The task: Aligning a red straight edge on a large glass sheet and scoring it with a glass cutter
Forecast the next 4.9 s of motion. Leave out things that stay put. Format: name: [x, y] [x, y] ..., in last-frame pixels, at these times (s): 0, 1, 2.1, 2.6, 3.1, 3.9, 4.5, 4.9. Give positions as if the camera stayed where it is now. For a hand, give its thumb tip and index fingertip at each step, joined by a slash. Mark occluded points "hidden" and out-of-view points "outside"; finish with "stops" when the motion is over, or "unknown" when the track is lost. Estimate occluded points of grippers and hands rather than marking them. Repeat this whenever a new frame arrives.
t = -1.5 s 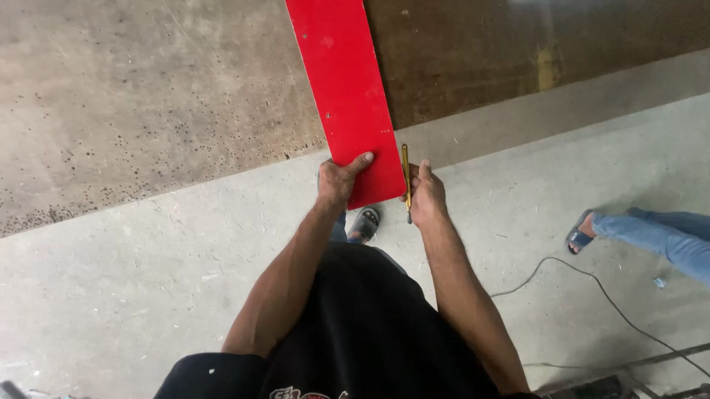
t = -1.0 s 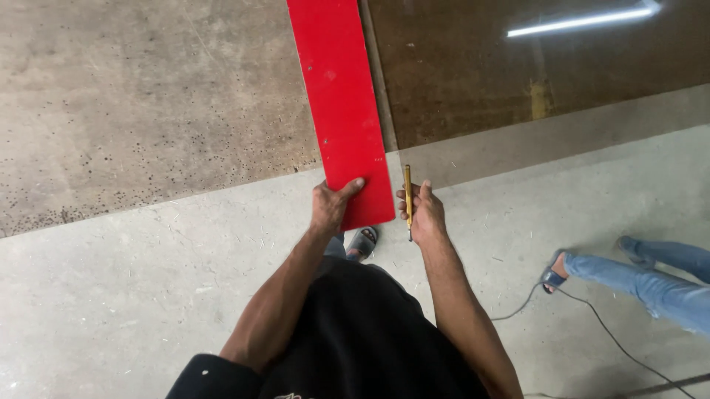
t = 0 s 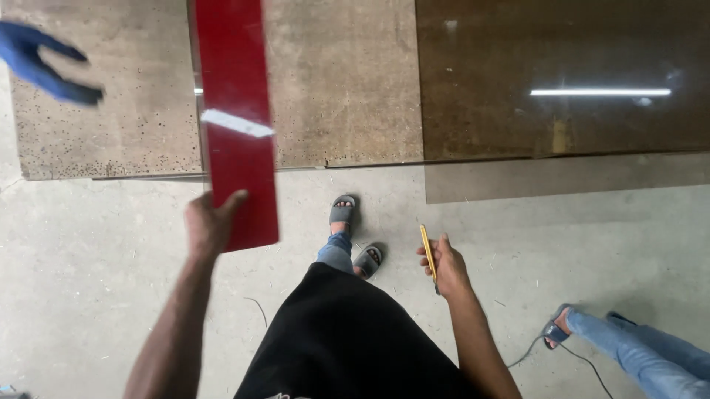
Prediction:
red straight edge: [236, 116] [410, 99] [424, 116] stops
brass-handled glass cutter: [429, 256] [517, 205] [550, 143] outside outside [489, 71] [496, 205] [466, 247]
narrow tinted glass strip: [200, 111] [200, 46] hidden hidden hidden hidden hidden hidden
left hand: [255, 192]/[239, 203] [433, 98]/[407, 40] [494, 117]/[496, 124] [446, 77]/[419, 21] stops
right hand: [446, 235]/[424, 243] [506, 185]/[496, 187] [545, 125]/[517, 119] outside outside [482, 61]/[470, 62] [492, 193]/[479, 183] [453, 249]/[459, 252]

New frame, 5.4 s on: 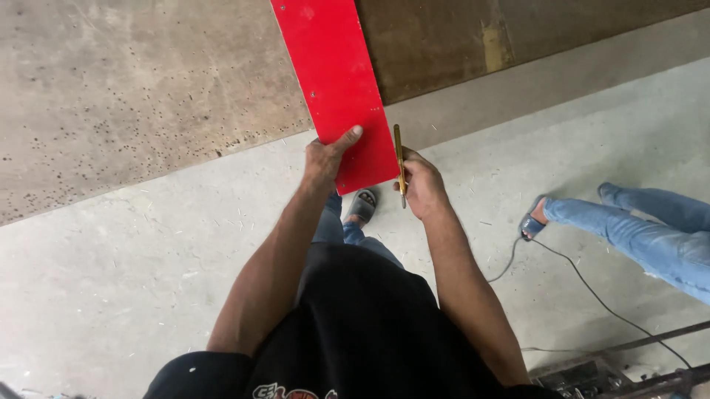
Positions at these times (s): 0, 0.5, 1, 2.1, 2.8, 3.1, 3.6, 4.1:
red straight edge: [334, 78] [333, 71] [333, 66] [279, 65] [344, 21] [365, 24] [379, 31] [379, 31]
brass-handled glass cutter: [401, 165] [399, 155] [398, 158] [420, 211] [531, 220] [574, 136] [647, 111] [566, 32]
left hand: [363, 122]/[347, 134] [365, 126]/[349, 135] [356, 130]/[341, 138] [288, 159]/[281, 170] [380, 52]/outside [411, 53]/outside [521, 105]/[520, 115] outside
right hand: [404, 159]/[395, 146] [415, 140]/[396, 147] [415, 141]/[395, 147] [424, 192]/[413, 204] [520, 201]/[505, 201] [575, 117]/[551, 136] [659, 83]/[592, 74] [567, 8]/[515, 6]

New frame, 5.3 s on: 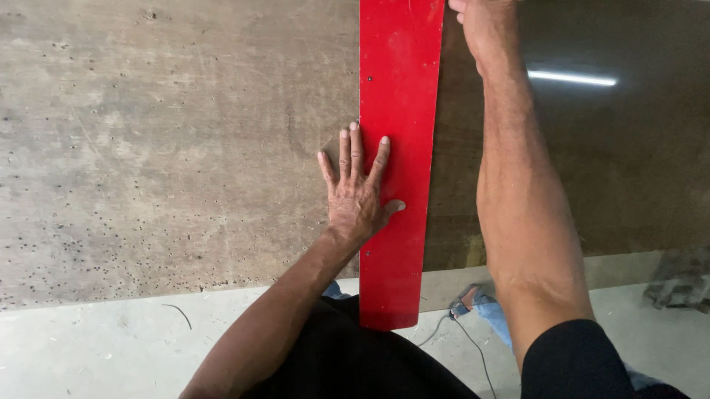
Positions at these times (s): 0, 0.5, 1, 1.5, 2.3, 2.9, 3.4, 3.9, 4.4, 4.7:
red straight edge: [397, 144] [397, 144] [397, 144] [397, 144] [369, 191] [373, 202] [248, 219] [187, 260] [415, 269] [424, 231]
brass-handled glass cutter: hidden [468, 168] [448, 337] [410, 339] [421, 318] [419, 319] [417, 307] [433, 347] [468, 371] [482, 387]
narrow tinted glass strip: hidden hidden hidden hidden hidden hidden hidden [215, 174] [181, 169] [181, 169]
right hand: outside [455, 159]/[443, 145] [443, 330]/[434, 308] [400, 339]/[402, 340] [442, 306]/[421, 296] [442, 306]/[422, 296] [440, 293]/[415, 290] [447, 333]/[428, 333] [479, 362]/[463, 357] [491, 376]/[474, 373]

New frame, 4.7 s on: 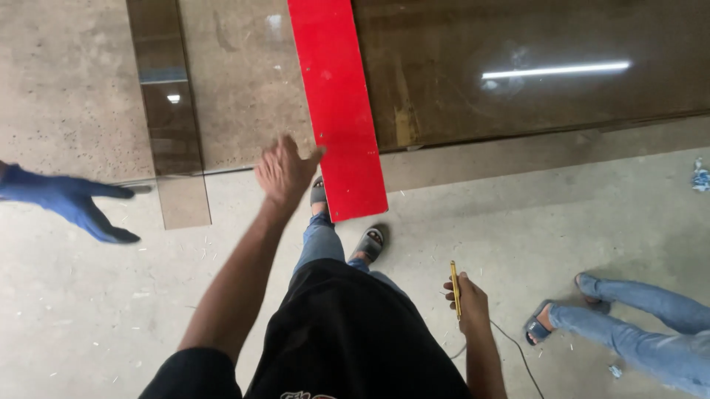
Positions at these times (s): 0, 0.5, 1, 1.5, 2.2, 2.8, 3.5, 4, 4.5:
red straight edge: [337, 94] [358, 89] [375, 98] stops
brass-handled glass cutter: [456, 292] [465, 216] [534, 155] [473, 166] outside outside [409, 67] [421, 191] [407, 231]
left hand: [329, 153]/[292, 147] [375, 106]/[340, 43] [450, 168]/[453, 182] [419, 135]/[424, 150] [369, 77]/[337, 3] [365, 70]/[335, 1] [368, 74]/[338, 6] unknown
right hand: [461, 274]/[447, 281] [460, 193]/[446, 199] [569, 131]/[530, 119] [465, 149]/[440, 136] outside outside [398, 56]/[392, 58] [411, 180]/[406, 169] [396, 224]/[404, 240]

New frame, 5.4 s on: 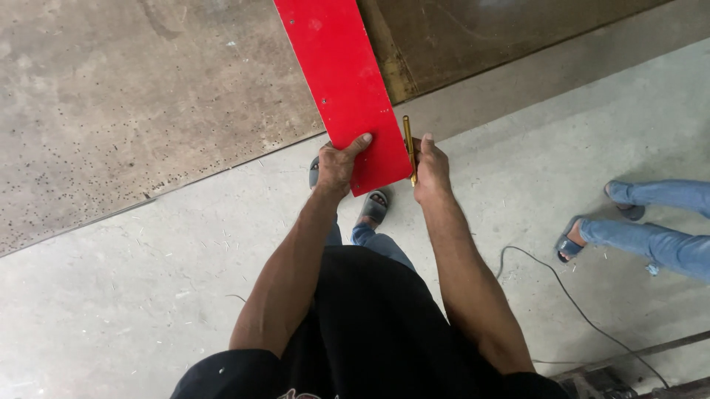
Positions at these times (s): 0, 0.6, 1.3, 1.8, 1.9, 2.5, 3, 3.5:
red straight edge: [344, 83] [326, 89] [113, 143] [133, 160] [169, 151] [364, 44] outside outside
brass-handled glass cutter: [410, 151] [412, 155] [425, 193] [443, 253] [446, 258] [480, 251] [508, 187] [596, 27]
narrow tinted glass strip: hidden hidden hidden hidden [89, 121] [108, 113] stops
left hand: [379, 128]/[365, 133] [352, 147]/[340, 152] [175, 230]/[173, 229] [165, 241]/[158, 243] [202, 228]/[197, 228] [369, 128]/[354, 135] [398, 30]/outside [478, 73]/[484, 82]
right hand: [421, 123]/[412, 136] [430, 135]/[406, 143] [448, 172]/[419, 183] [455, 238]/[435, 246] [456, 243]/[437, 249] [490, 234]/[472, 238] [500, 164]/[486, 168] outside

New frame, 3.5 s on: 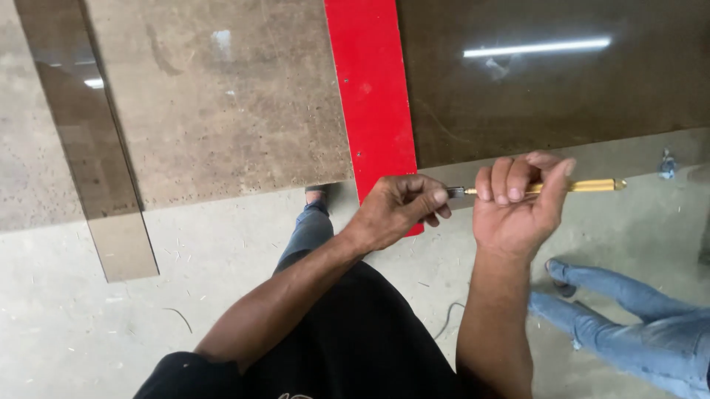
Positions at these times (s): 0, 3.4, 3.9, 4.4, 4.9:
red straight edge: [374, 94] [374, 94] [389, 134] [376, 126] [369, 127]
brass-handled glass cutter: [536, 188] [432, 259] [424, 214] stops
left hand: [443, 193]/[447, 199] [401, 104]/[360, 67] [405, 177]/[386, 177] [399, 179]/[384, 184] [389, 191]/[374, 194]
right hand: [573, 172]/[535, 158] [418, 260]/[429, 272] [428, 210]/[421, 197] [435, 183]/[419, 189] [439, 197]/[422, 197]

